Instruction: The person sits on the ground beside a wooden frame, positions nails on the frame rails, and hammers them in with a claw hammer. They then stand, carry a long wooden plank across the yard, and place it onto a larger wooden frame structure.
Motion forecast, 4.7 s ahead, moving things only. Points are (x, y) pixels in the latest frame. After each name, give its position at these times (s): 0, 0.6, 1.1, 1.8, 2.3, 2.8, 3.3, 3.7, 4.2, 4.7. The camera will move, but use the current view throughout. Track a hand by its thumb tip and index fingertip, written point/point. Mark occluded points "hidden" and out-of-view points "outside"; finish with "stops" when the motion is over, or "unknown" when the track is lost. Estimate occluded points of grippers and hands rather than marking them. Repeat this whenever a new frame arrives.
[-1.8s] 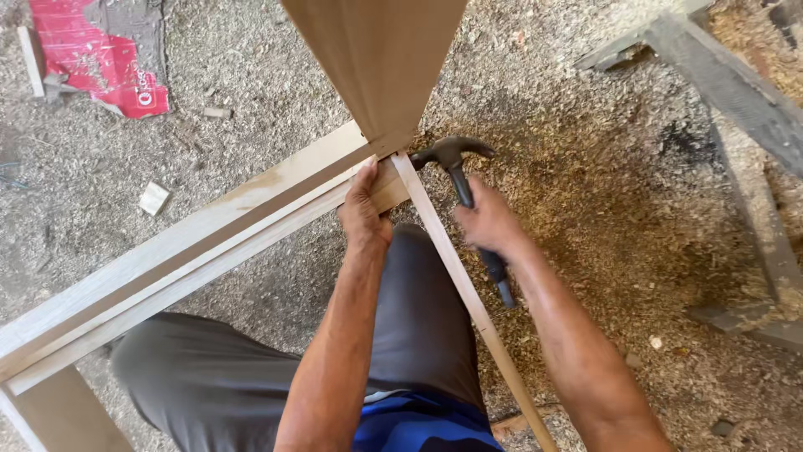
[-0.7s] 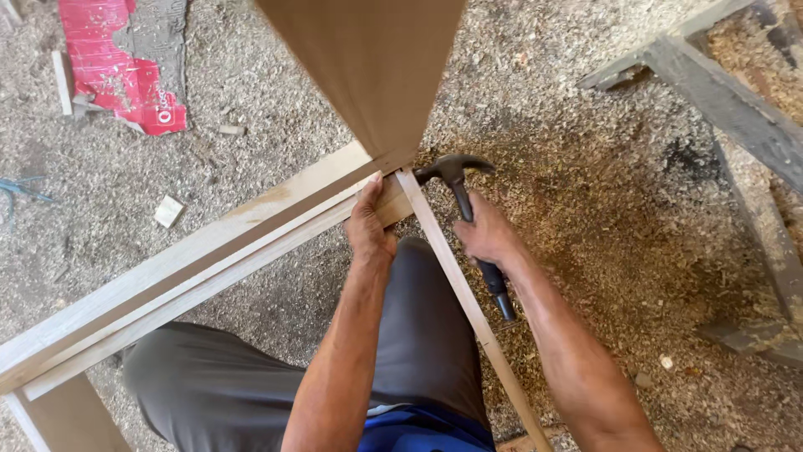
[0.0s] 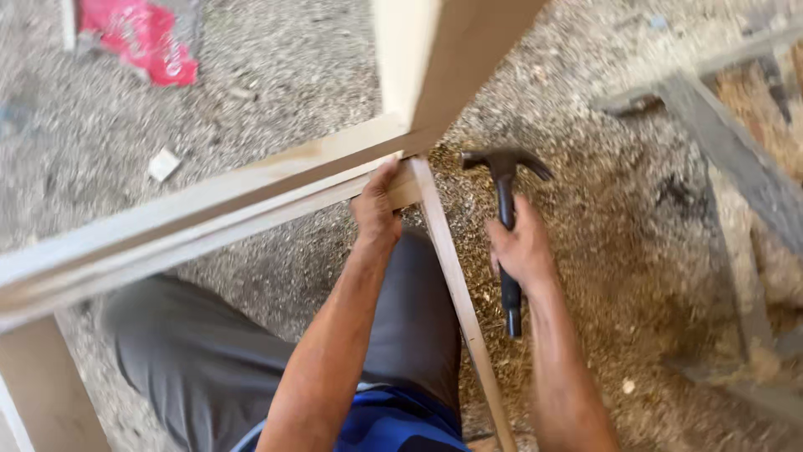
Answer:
black-handled claw hammer: (507, 223) (387, 286) outside outside outside outside outside outside outside outside
small square wooden block: (400, 187) (265, 229) (59, 340) (40, 314) (52, 311) (46, 311) (43, 309) (33, 309) (43, 304) (28, 309)
left hand: (397, 168)/(399, 163) (245, 219)/(250, 222) (10, 357)/(30, 338) outside/(28, 308) (9, 319)/(58, 308) (11, 323)/(53, 306) (2, 316)/(48, 300) outside/(44, 301) (3, 311)/(45, 303) outside/(32, 304)
right hand: (498, 235)/(510, 229) (367, 298)/(377, 283) outside outside outside outside outside outside outside outside

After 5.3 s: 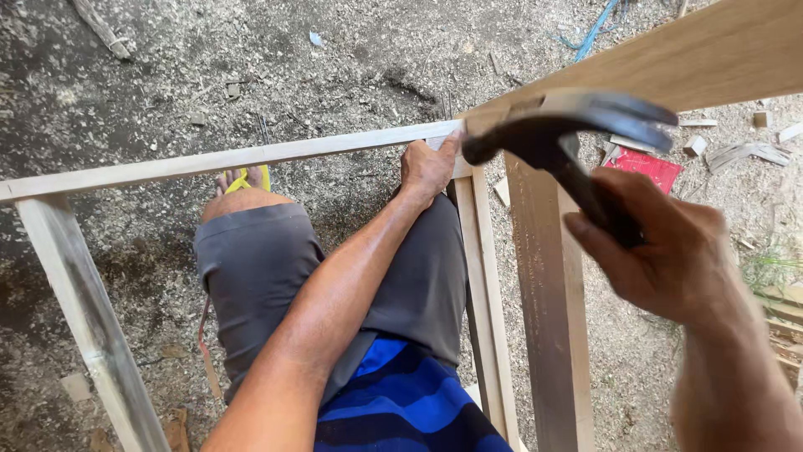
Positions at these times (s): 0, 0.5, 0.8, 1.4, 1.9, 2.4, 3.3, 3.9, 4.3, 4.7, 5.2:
black-handled claw hammer: (596, 195) (718, 166) (632, 41) (493, 53) (512, 46) (508, 54) (513, 19) (503, 74) (503, 81) (505, 60) outside
left hand: (456, 137)/(447, 152) (460, 133)/(447, 145) (461, 133)/(450, 151) (461, 139)/(460, 160) (462, 135)/(459, 150) (464, 132)/(457, 149) (464, 130)/(461, 141) (463, 131)/(461, 143) (463, 131)/(463, 144) (463, 131)/(461, 139) (462, 135)/(459, 146)
right hand: (566, 227)/(579, 194) (708, 172)/(700, 168) (606, 61)/(612, 55) (485, 73)/(507, 67) (511, 61)/(525, 59) (521, 46)/(530, 51) (532, 28)/(536, 32) (531, 55)/(509, 49) (528, 60)/(529, 63) (523, 61)/(515, 57) outside

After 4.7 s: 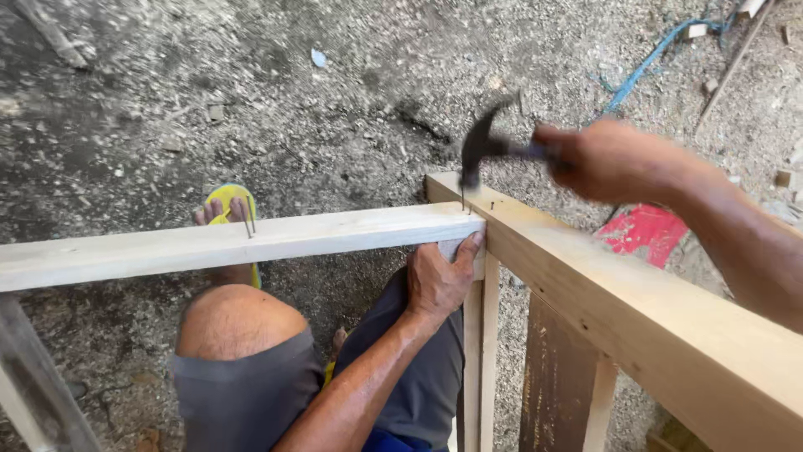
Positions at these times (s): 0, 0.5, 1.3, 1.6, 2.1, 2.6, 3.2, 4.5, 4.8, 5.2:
black-handled claw hammer: (540, 151) (599, 37) (564, 17) (528, 86) (554, 38) (518, 159) (524, 140) (566, 81) (542, 106) (569, 85)
small square wooden block: (462, 256) (460, 256) (458, 253) (458, 256) (455, 255) (451, 251) (448, 249) stops
left hand: (479, 237)/(474, 235) (477, 236)/(470, 238) (474, 237)/(468, 234) (473, 237)/(456, 232) (469, 236)/(465, 238) (466, 231)/(462, 225) (464, 230)/(458, 224) (458, 230)/(455, 234) (458, 233)/(459, 239) (458, 231)/(454, 226)
right hand: (560, 161)/(551, 146) (577, 63)/(582, 60) (547, 55)/(546, 60) (537, 111)/(533, 107) (531, 69)/(534, 68) (528, 171)/(521, 153) (523, 134)/(524, 127) (536, 105)/(541, 101) (532, 137)/(531, 119) (539, 116)/(549, 111)

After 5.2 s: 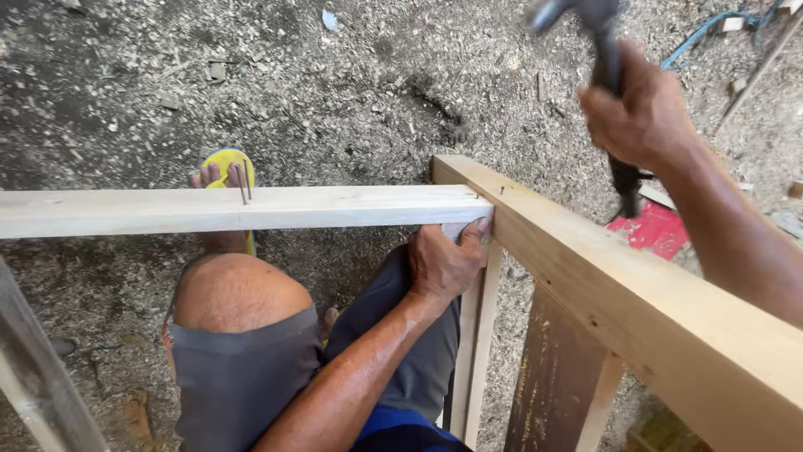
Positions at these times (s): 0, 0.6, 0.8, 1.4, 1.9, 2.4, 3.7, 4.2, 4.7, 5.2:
black-handled claw hammer: (611, 82) (561, 129) (542, 159) (573, 155) (642, 416) outside outside outside outside outside
small square wooden block: (462, 239) (464, 237) (462, 235) (464, 231) (463, 269) (471, 318) outside outside outside outside
left hand: (481, 223)/(475, 217) (484, 221)/(480, 215) (480, 222)/(476, 216) (483, 220)/(480, 232) (483, 257)/(457, 266) (488, 318)/(483, 302) outside outside outside outside
right hand: (575, 111)/(586, 107) (551, 151)/(563, 141) (556, 143)/(556, 130) (554, 168)/(571, 172) (642, 384)/(645, 387) outside outside outside unknown

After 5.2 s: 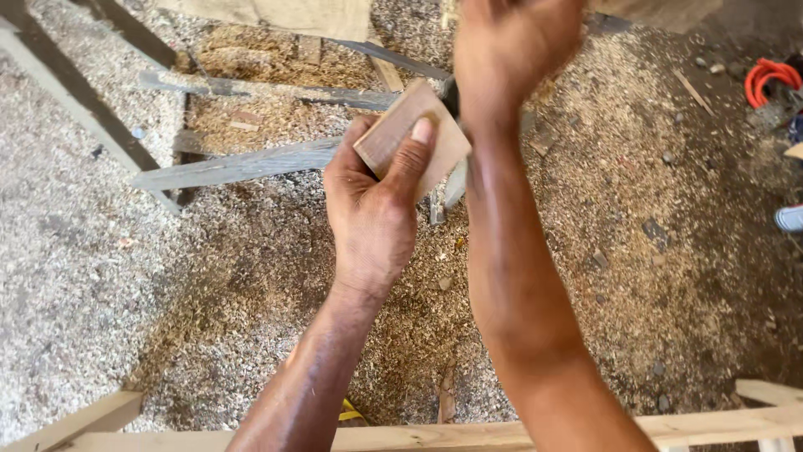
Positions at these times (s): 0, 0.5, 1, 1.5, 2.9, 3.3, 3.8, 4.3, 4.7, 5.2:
black-handled claw hammer: (454, 90) (537, 369) (491, 297) outside outside outside outside outside outside outside
small square wooden block: (413, 141) (529, 136) outside outside outside outside outside outside outside outside
long wooden plank: hidden (488, 250) (395, 330) (289, 418) outside outside outside outside outside outside
left hand: (427, 126)/(423, 124) (539, 137)/(525, 87) outside/(398, 451) outside outside outside outside outside/(263, 432) (268, 451)/(264, 424) outside/(275, 440)
right hand: outside (462, 386)/(489, 340) (524, 276)/(457, 251) outside/(291, 444) outside outside outside outside outside outside

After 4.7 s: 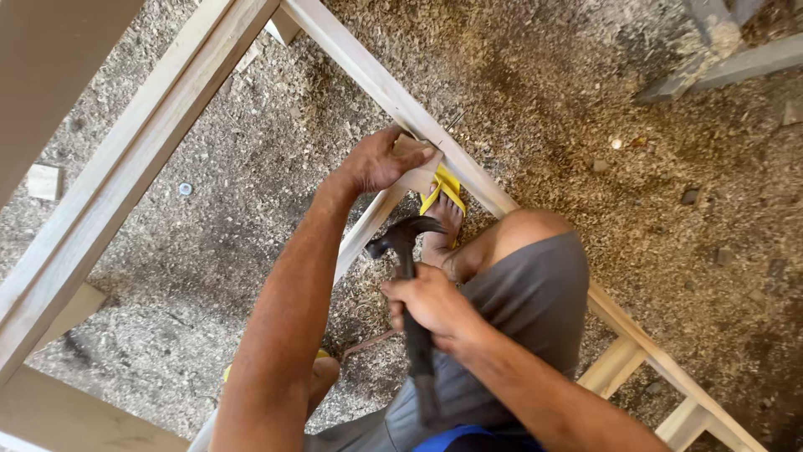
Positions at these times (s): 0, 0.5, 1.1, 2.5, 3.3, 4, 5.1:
black-handled claw hammer: (410, 301) (582, 186) (538, 193) (493, 177) (489, 178) (491, 180) (495, 176)
small square wooden block: (417, 164) (415, 168) (409, 169) (406, 180) (402, 174) (405, 182) (419, 183)
long wooden plank: (344, 257) (338, 262) (335, 266) (339, 274) (342, 269) (341, 274) hidden
left hand: (432, 156)/(416, 138) (432, 158)/(420, 159) (432, 160)/(415, 155) (414, 159)/(403, 167) (409, 146)/(420, 163) (408, 156)/(413, 167) (429, 168)/(409, 181)
right hand: (382, 284)/(387, 288) (555, 199)/(541, 180) (517, 191)/(505, 177) (471, 181)/(472, 176) (463, 183)/(462, 175) (465, 179)/(464, 174) (469, 174)/(466, 169)

